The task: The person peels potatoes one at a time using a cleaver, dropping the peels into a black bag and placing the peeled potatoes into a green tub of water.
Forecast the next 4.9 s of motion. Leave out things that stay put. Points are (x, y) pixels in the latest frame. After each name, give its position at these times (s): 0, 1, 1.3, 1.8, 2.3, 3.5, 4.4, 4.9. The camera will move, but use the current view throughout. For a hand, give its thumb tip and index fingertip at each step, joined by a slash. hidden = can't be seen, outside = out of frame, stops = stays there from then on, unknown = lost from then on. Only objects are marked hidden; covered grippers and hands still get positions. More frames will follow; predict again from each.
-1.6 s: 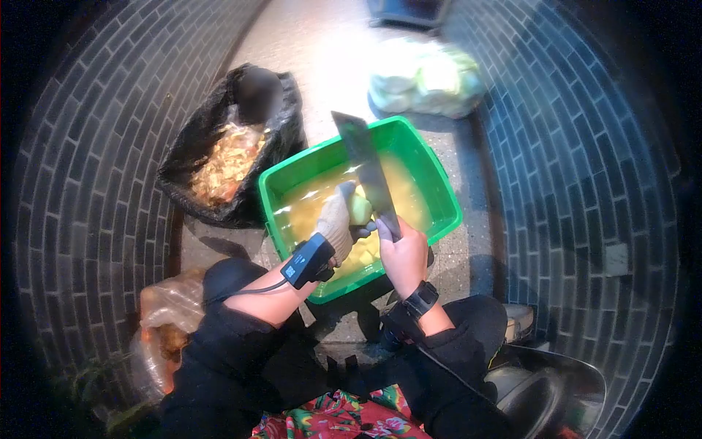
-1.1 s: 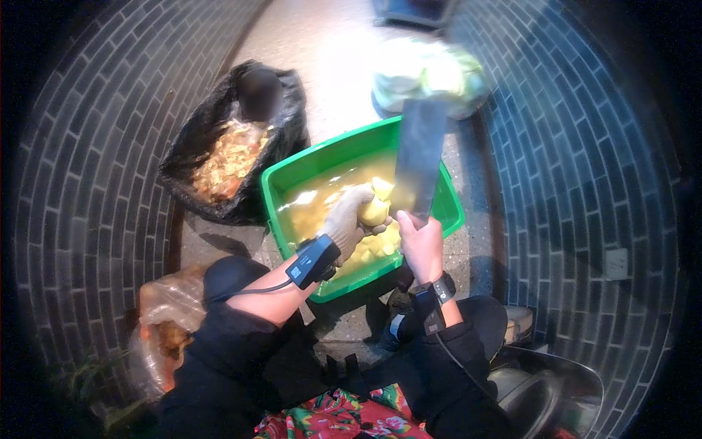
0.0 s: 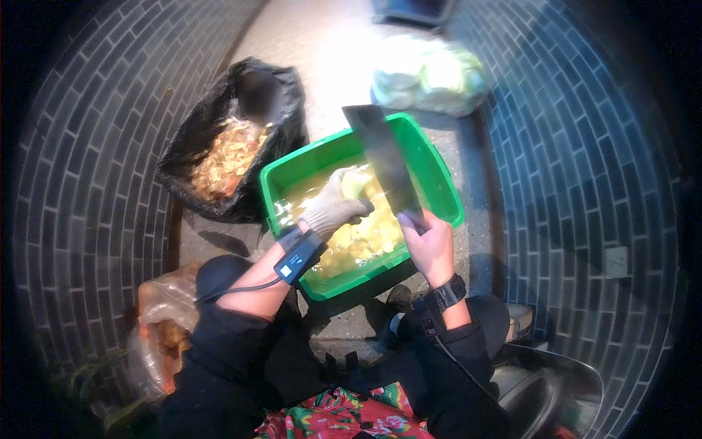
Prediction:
steel cleaver with wooden handle: (384, 165) (372, 168) (368, 162) (399, 163) (394, 171) (376, 166) (422, 161) (415, 160)
small peeled potato: (355, 188) (362, 200) (363, 200) (367, 205) (375, 207) (362, 209) (378, 215) (360, 213)
left hand: (369, 197)/(364, 178) (365, 189)/(366, 180) (362, 185)/(364, 178) (365, 196)/(368, 182) (373, 208)/(369, 188) (362, 193)/(368, 195) (376, 228)/(386, 178) (370, 204)/(366, 206)
right hand: (402, 217)/(404, 213) (386, 218)/(387, 215) (388, 211)/(386, 207) (398, 216)/(400, 214) (408, 220)/(409, 221) (385, 223)/(385, 216) (406, 213)/(403, 216) (411, 213)/(413, 211)

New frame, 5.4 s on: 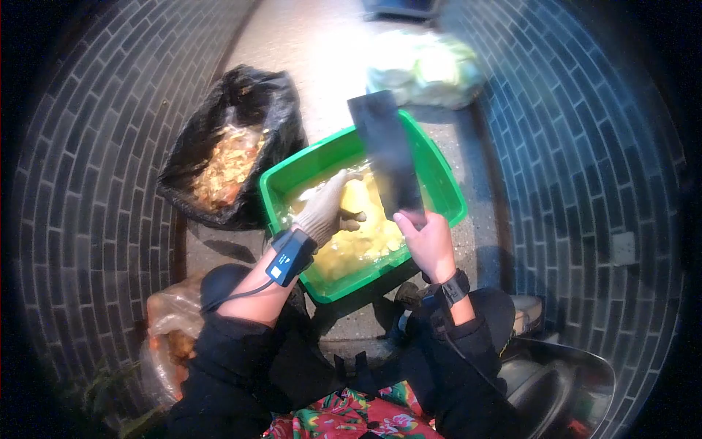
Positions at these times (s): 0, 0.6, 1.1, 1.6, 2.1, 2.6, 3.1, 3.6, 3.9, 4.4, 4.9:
steel cleaver with wooden handle: (388, 157) (370, 167) (394, 157) (412, 165) (394, 168) (387, 158) (362, 170) (406, 156) (424, 155) (471, 117) (457, 130)
small peeled potato: (353, 198) (365, 207) (369, 206) (371, 218) (367, 215) (357, 192) (357, 204) (369, 216) hidden hidden hidden
left hand: (351, 180)/(358, 179) (367, 202)/(377, 185) (367, 205)/(373, 174) (364, 230)/(388, 185) (365, 229)/(380, 198) (348, 188)/(359, 174) (352, 191)/(364, 189) (368, 219)/(382, 180) (360, 196)/(364, 187) (333, 252)/(339, 246) (341, 256)/(348, 244)
right hand: (398, 217)/(401, 213) (389, 222)/(387, 214) (389, 218)/(386, 216) (405, 221)/(406, 226) (410, 222)/(410, 213) (402, 218)/(402, 209) (384, 227)/(384, 216) (395, 217)/(397, 221) (411, 207)/(413, 212) (443, 175)/(444, 180) (439, 157)/(436, 163)

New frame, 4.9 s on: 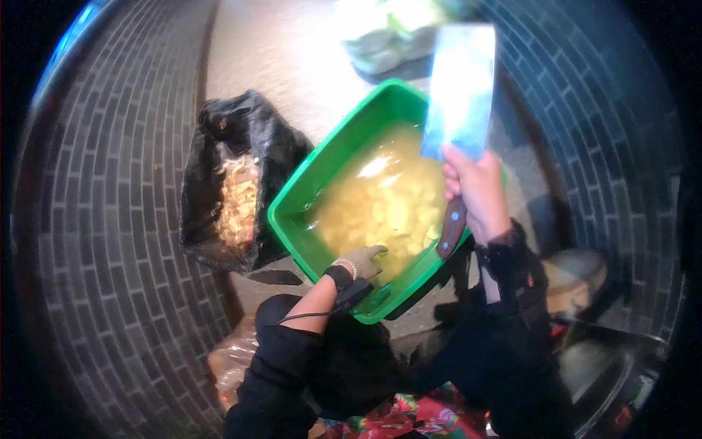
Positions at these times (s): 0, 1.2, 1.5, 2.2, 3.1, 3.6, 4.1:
steel cleaver with wooden handle: (460, 99) (569, 153) (571, 160) (555, 150) (448, 127) (363, 128) (308, 134)
large long peeled potato: (397, 212) (397, 212) (397, 212) hidden (374, 207) (314, 197) (308, 202)
left hand: (377, 267)/(383, 250) (371, 172)/(354, 166) (385, 160)/(367, 152) (455, 204)/(448, 180) (389, 236)/(396, 193) (337, 200)/(313, 172) (318, 188)/(301, 163)
right hand: (446, 146)/(446, 155) (553, 192)/(551, 195) (556, 191)/(556, 194) (547, 183)/(545, 192) (462, 196)/(462, 198) (395, 190)/(397, 181) (357, 188)/(357, 173)

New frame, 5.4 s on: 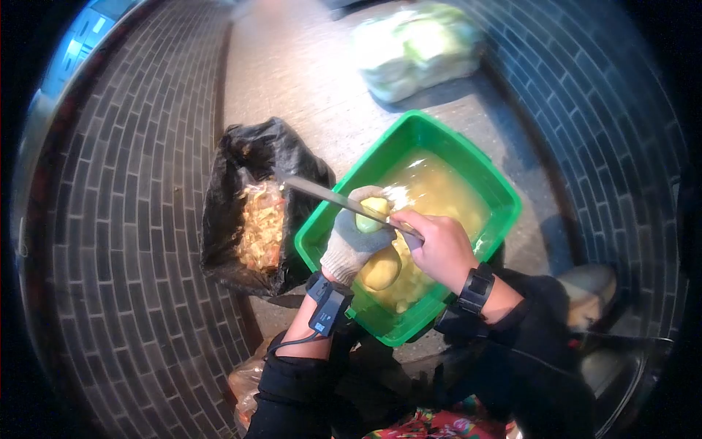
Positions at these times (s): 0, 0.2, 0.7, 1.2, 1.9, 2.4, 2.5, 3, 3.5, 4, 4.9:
steel cleaver with wooden handle: (349, 204) (355, 192) (374, 206) (394, 167) (405, 185) (393, 175) (391, 180) (367, 195) (359, 208) (355, 206) (377, 187)
large long peeled potato: (377, 243) (376, 245) (388, 251) (398, 250) (377, 254) (382, 244) (390, 250) (378, 243) (374, 245) (387, 249) (396, 254)
left hand: (392, 233)/(380, 196) (391, 232)/(378, 200) (402, 231)/(386, 203) (410, 236)/(385, 200) (388, 242)/(378, 213) (379, 236)/(392, 234) (399, 249)/(400, 236) (392, 234)/(371, 202) (387, 242)/(372, 200) (400, 236)/(380, 199) (403, 237)/(380, 208)
right hand: (404, 230)/(394, 221) (403, 229)/(395, 222) (408, 238)/(402, 226) (418, 227)/(419, 223) (443, 226)/(448, 226) (433, 225)/(435, 218) (432, 226)/(435, 221) (422, 232)/(422, 226) (410, 238)/(404, 231) (414, 236)/(406, 226) (415, 236)/(412, 233)

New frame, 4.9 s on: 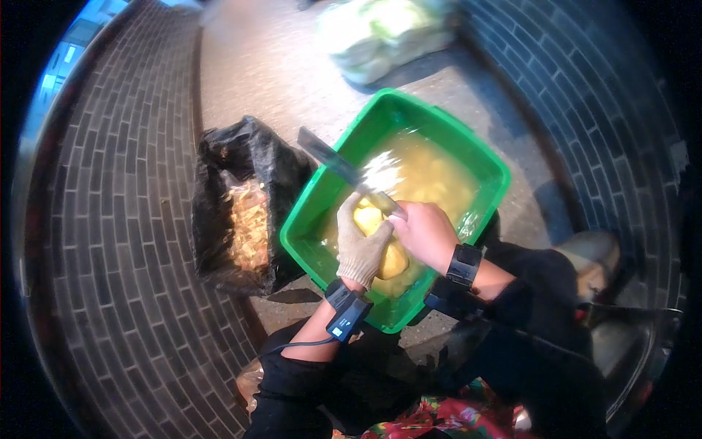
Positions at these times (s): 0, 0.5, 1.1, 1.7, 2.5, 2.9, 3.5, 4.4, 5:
steel cleaver with wooden handle: (349, 173) (351, 172) (351, 182) (333, 197) (357, 189) (369, 193) (376, 178) (331, 193) (333, 203)
large long peeled potato: (380, 240) (380, 243) (376, 267) (371, 272) (366, 274) (382, 266) (372, 255) (350, 243) (361, 255)
left hand: (384, 222)/(357, 194) (389, 225)/(359, 199) (389, 255)/(362, 218) (383, 258)/(362, 226) (382, 272)/(373, 221) (398, 258)/(381, 216) (381, 249)/(366, 205) (361, 223)/(338, 196) (374, 242)/(355, 193)
right hand: (394, 220)/(392, 216) (394, 221)/(395, 218) (402, 229)/(407, 230) (391, 234)/(391, 225) (407, 225)/(417, 229) (424, 218)/(421, 212) (432, 206)/(431, 205) (394, 217)/(388, 210) (387, 226)/(380, 225)

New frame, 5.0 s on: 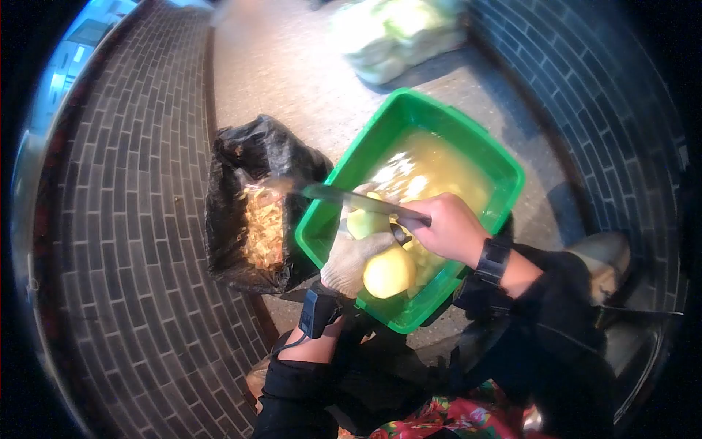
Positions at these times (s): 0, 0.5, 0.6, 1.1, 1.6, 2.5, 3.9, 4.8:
steel cleaver with wooden handle: (353, 200) (375, 158) (384, 156) (393, 157) (399, 145) (382, 162) stops
large long peeled potato: (381, 252) (392, 255) (393, 258) (393, 267) (386, 245) (387, 229) (383, 250) (401, 247)
left hand: (394, 239)/(375, 190) (411, 237)/(381, 191) (412, 244)/(384, 191) (415, 261)/(397, 212) (394, 231)/(396, 220) (386, 214)/(382, 192) (392, 244)/(375, 207) (409, 243)/(403, 200)
right hand: (407, 223)/(400, 223) (408, 217)/(406, 210) (412, 220)/(410, 213) (434, 209)/(434, 199) (435, 197)/(440, 195) (431, 207)/(434, 203) (400, 228)/(401, 223) (426, 212)/(432, 215)

